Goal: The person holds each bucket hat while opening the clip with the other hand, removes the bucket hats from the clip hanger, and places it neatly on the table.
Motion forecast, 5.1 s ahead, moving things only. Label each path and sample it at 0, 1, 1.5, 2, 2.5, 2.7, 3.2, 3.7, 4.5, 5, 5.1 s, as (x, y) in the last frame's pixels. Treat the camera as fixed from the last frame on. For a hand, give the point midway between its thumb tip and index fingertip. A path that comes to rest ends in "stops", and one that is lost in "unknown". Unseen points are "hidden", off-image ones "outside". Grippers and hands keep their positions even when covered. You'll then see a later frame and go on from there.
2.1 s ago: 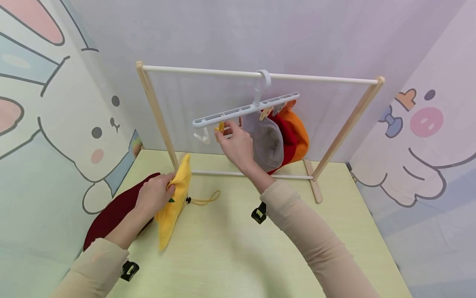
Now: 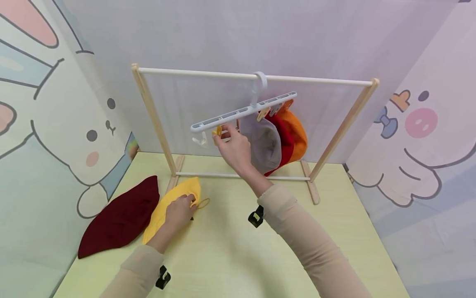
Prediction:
left hand: (193, 207) (202, 216) (204, 221) (204, 221) (203, 221) (203, 222) (203, 222) (206, 220) (217, 201) (225, 183) (227, 180)
right hand: (215, 132) (215, 131) (213, 130) (211, 127) (208, 124) (207, 122) (212, 124) (221, 127) (242, 136) (251, 140) (253, 142)

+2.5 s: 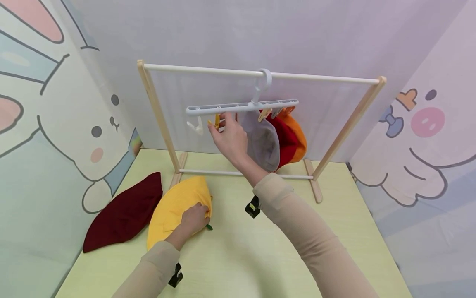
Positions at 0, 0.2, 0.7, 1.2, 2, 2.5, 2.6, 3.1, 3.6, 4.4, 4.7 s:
left hand: (207, 219) (207, 219) (207, 219) (209, 217) (221, 199) (229, 181) (231, 178) (240, 165) (245, 156) (249, 150) (249, 150)
right hand: (213, 121) (212, 120) (216, 121) (226, 124) (246, 134) (256, 138) (258, 139) (271, 141) (278, 144) (276, 147) (273, 151)

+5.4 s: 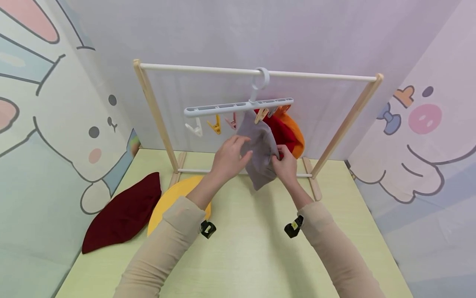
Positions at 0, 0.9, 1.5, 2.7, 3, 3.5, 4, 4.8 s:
gray bucket hat: (259, 150) (258, 161) (254, 170) (247, 173) (247, 173) (248, 173) (249, 174) (255, 175)
left hand: (250, 146) (257, 139) (261, 130) (260, 126) stops
right hand: (275, 152) (268, 162) (262, 168) (251, 176) (249, 178) (250, 180) (250, 181) (259, 184)

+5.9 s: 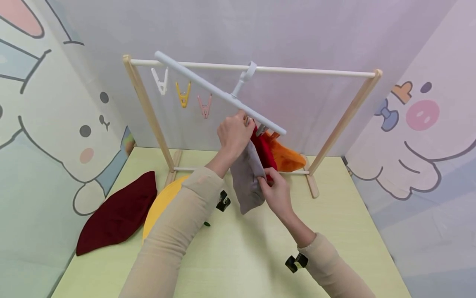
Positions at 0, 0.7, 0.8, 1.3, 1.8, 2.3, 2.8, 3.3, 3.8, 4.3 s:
gray bucket hat: (248, 176) (245, 189) (245, 195) (242, 202) (239, 207) (238, 210) (240, 212) (239, 214) stops
right hand: (260, 178) (258, 182) (257, 183) (252, 188) (247, 191) (246, 194) (248, 196) (251, 197) (252, 200) (252, 203)

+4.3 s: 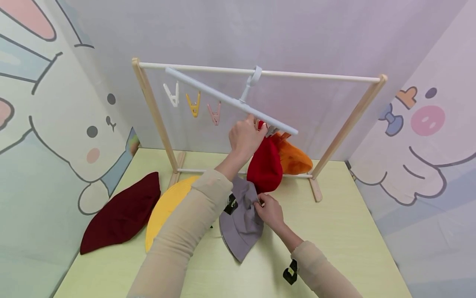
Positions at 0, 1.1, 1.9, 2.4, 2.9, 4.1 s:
pale blue clip hanger: (234, 102) (244, 105) (241, 102) stops
right hand: (256, 205) (258, 206) (261, 204) (264, 200) (267, 196) (280, 177)

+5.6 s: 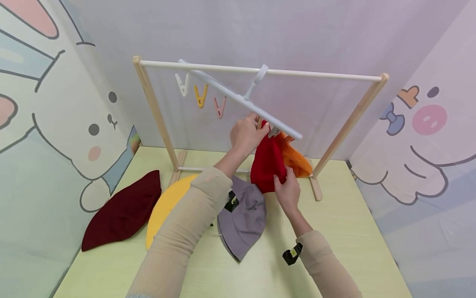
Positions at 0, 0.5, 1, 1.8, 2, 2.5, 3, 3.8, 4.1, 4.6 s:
bright red bucket hat: (269, 163) (273, 166) (278, 170) (278, 176) (277, 177) (277, 180) (275, 180) (273, 185) (269, 190) (268, 193)
left hand: (264, 125) (265, 125) (266, 123) (264, 125) (264, 124) (263, 125) (261, 122) (272, 135) (276, 137) (276, 139)
right hand: (281, 172) (289, 172) (295, 171) (296, 179) (295, 181) (291, 184) (289, 184) (286, 185) (282, 187) (277, 190)

